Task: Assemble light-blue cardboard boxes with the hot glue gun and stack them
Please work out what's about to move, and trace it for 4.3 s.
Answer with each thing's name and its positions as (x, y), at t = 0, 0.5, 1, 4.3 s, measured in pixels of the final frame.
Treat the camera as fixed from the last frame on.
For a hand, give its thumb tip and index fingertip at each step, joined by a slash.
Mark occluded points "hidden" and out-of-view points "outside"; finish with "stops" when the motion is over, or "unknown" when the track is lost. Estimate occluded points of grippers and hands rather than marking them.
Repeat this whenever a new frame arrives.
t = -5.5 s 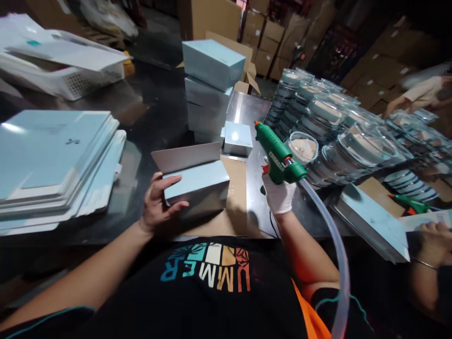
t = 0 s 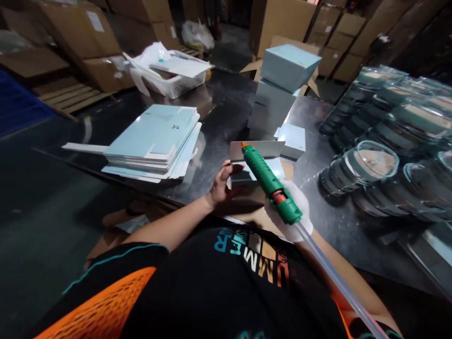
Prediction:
green hot glue gun: hidden (283, 177) (322, 177) (285, 194)
light-blue cardboard box: (253, 176) (252, 174) (253, 177) (299, 123)
left hand: (245, 190)/(242, 167) (245, 190)/(242, 167) (244, 188)/(240, 167) (225, 172)/(223, 162)

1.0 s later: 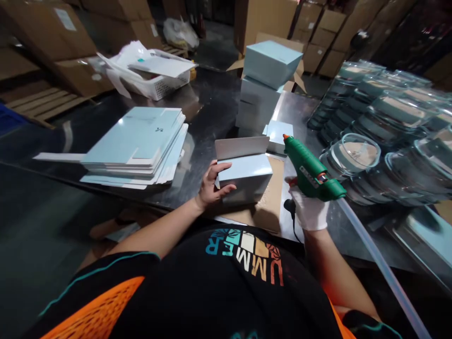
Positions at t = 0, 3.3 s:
green hot glue gun: (310, 170) (277, 190)
light-blue cardboard box: (244, 175) (286, 119)
left hand: (233, 188)/(228, 166) (214, 172)/(212, 163)
right hand: (289, 184)/(289, 185) (293, 145)/(293, 143)

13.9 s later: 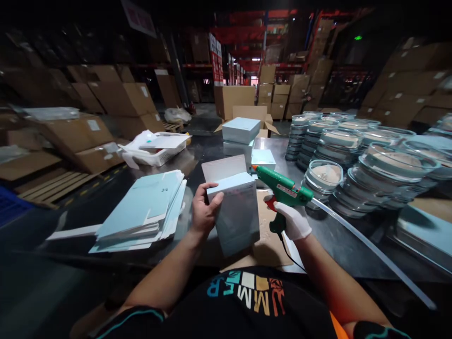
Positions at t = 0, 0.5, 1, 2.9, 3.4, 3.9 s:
green hot glue gun: (282, 187) (301, 196) (372, 214) hidden hidden (307, 171)
light-blue cardboard box: (234, 207) (239, 208) (244, 209) (233, 205) (236, 201) (231, 208)
right hand: (273, 202)/(271, 194) (288, 207)/(288, 201) (343, 221)/(345, 227) unknown

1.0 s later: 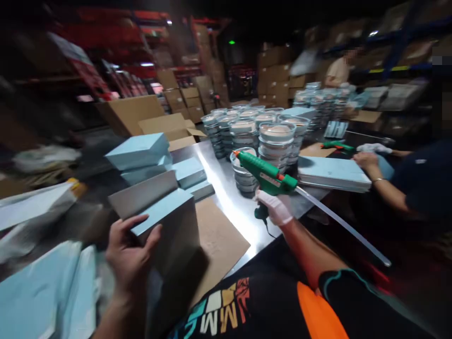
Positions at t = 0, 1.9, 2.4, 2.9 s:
green hot glue gun: (266, 175) hidden hidden (223, 161)
light-blue cardboard box: (165, 235) (153, 238) (154, 232) (149, 244)
left hand: (155, 225)/(139, 222) (142, 231)/(130, 227) (144, 231)/(132, 227) (145, 240)/(126, 232)

